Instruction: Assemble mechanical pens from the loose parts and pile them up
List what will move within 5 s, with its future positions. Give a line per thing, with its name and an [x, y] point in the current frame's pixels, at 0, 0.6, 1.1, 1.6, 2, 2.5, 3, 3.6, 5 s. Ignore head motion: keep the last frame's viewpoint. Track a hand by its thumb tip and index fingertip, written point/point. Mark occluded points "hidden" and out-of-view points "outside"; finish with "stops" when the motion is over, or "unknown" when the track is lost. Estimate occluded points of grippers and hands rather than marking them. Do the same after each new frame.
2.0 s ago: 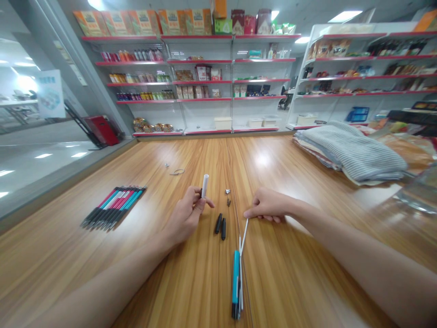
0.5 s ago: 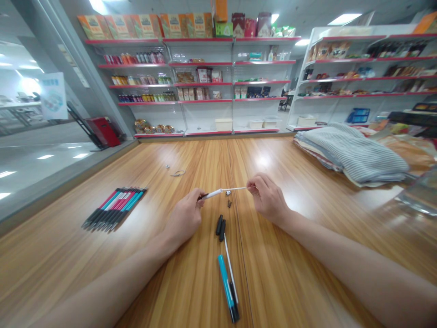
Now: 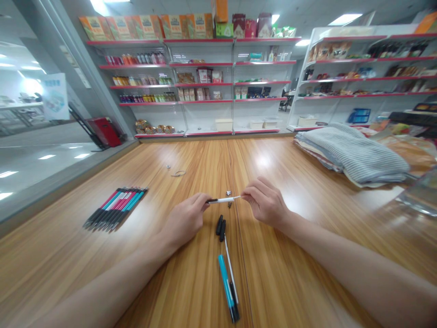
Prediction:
white ink refill: [237, 197] [238, 197] [239, 201] [231, 204] [224, 207] [225, 208] [219, 203] [219, 204] [222, 209]
left hand: [205, 205]/[211, 202] [205, 206]/[210, 202] [204, 206]/[210, 202] [218, 214]/[219, 211] [219, 215]/[221, 213] [218, 215]/[216, 218] [213, 208]/[209, 215] [213, 209]/[209, 215] [216, 214]/[212, 220]
right hand: [247, 195]/[245, 198] [246, 196]/[243, 197] [244, 199]/[241, 201] [235, 209]/[232, 207] [233, 214]/[229, 207] [235, 205]/[238, 211] [237, 208]/[231, 207] [237, 207]/[232, 206] [236, 204]/[235, 208]

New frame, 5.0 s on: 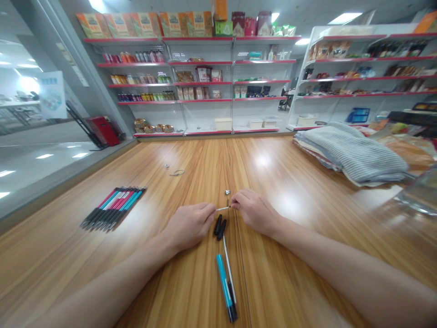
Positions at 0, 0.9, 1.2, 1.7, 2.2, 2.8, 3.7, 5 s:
black pen grip: [222, 230] [222, 230] [221, 231] [221, 238] [224, 214] [237, 195] [229, 206] [223, 215]
right hand: [235, 204]/[234, 207] [227, 214]/[227, 214] [230, 220]/[224, 221] [230, 231]/[224, 234] [240, 217]/[219, 211] [239, 197]/[236, 192] [233, 208]/[230, 205] [230, 217]/[231, 218]

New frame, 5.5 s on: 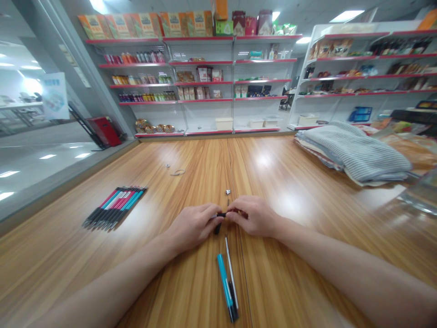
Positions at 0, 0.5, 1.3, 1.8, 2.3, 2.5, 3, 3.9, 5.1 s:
black pen grip: [223, 215] [227, 215] [225, 215] [223, 216] [224, 215] [223, 215] [223, 217] [217, 202] [218, 205]
silver pen tip: [228, 192] [228, 192] [228, 192] [228, 192] [228, 192] [228, 192] [228, 192] [228, 192] [233, 200]
left hand: [220, 220]/[218, 218] [220, 219]/[216, 222] [220, 220]/[215, 223] [220, 221]/[220, 220] [221, 221]/[217, 223] [221, 221]/[217, 223] [222, 222]/[218, 223] [215, 209]/[212, 212] [217, 212]/[214, 213]
right hand: [229, 216]/[230, 214] [229, 219]/[229, 214] [228, 220]/[233, 219] [228, 219]/[231, 219] [229, 219]/[234, 221] [230, 217]/[237, 222] [229, 216]/[239, 223] [238, 202]/[229, 191] [241, 202]/[233, 205]

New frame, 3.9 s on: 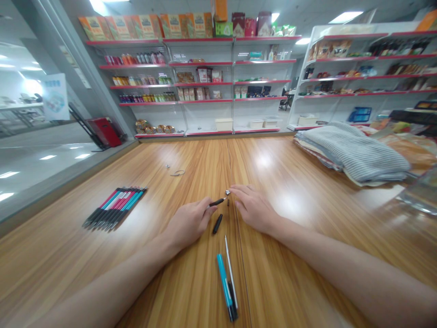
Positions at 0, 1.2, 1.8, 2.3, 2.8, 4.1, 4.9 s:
black pen grip: [216, 202] [218, 205] [220, 208] [220, 208] [220, 210] [222, 213] [223, 213]
silver pen tip: [227, 193] [233, 201] [229, 205] [229, 206] hidden hidden hidden
left hand: [215, 209]/[212, 212] [216, 212]/[214, 213] [216, 214]/[217, 214] [217, 214]/[217, 215] [218, 216]/[218, 217] [218, 220]/[220, 218] [218, 219]/[223, 216]
right hand: [238, 202]/[228, 192] [240, 202]/[233, 205] [233, 205]/[225, 201] [234, 206]/[227, 206] [231, 210]/[225, 211] [235, 217]/[221, 207] [234, 217]/[221, 209]

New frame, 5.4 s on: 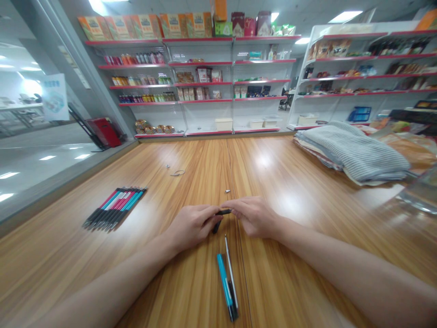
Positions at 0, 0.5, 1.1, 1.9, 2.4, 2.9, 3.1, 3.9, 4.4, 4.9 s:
white pen barrel: hidden [212, 214] [214, 214] [217, 214] [218, 215] [220, 211] [219, 211] [226, 226] stops
black pen grip: [224, 212] [224, 212] [226, 210] [225, 212] [226, 214] [228, 210] [227, 210] [211, 196] stops
left hand: [218, 219]/[223, 214] [218, 216]/[220, 215] [219, 216]/[223, 216] [216, 217]/[217, 223] [217, 218]/[220, 221] [217, 216]/[223, 212] [217, 215]/[223, 209] [220, 222]/[224, 218] [219, 219]/[221, 220] [220, 221]/[223, 227]
right hand: [236, 215]/[222, 207] [239, 215]/[222, 208] [238, 213]/[224, 207] [235, 214]/[225, 209] [236, 215]/[226, 209] [238, 210]/[225, 203] [236, 208]/[225, 198] [227, 255]/[213, 202] [229, 264]/[213, 205] [228, 257]/[216, 206]

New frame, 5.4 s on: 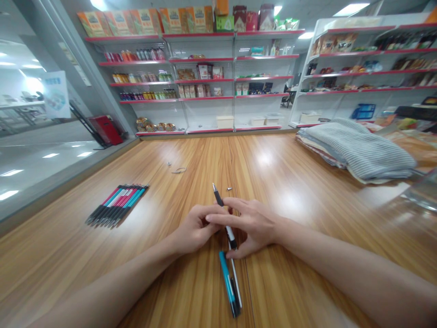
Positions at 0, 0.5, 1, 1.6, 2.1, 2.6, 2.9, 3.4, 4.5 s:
white pen barrel: [228, 228] [228, 228] [224, 200] [242, 218] hidden hidden hidden [248, 195] [237, 198]
black pen grip: [218, 198] [219, 198] [219, 181] [249, 190] [274, 197] [272, 196] [271, 197] hidden hidden
silver pen tip: [214, 187] [215, 187] [217, 173] [250, 185] [278, 195] [276, 193] [275, 194] hidden hidden
left hand: [225, 221]/[229, 225] [225, 223]/[229, 227] [226, 217]/[224, 189] [221, 210]/[222, 190] [221, 212]/[223, 195] [221, 212]/[225, 201] [221, 212]/[226, 205] [219, 211]/[225, 204] [221, 207]/[225, 197]
right hand: [230, 256]/[212, 217] [227, 256]/[215, 221] [226, 246]/[219, 214] [229, 226]/[245, 216] [239, 214]/[234, 212] [239, 215]/[235, 213] [238, 218]/[236, 217] [244, 201]/[237, 192] [236, 218]/[228, 216]

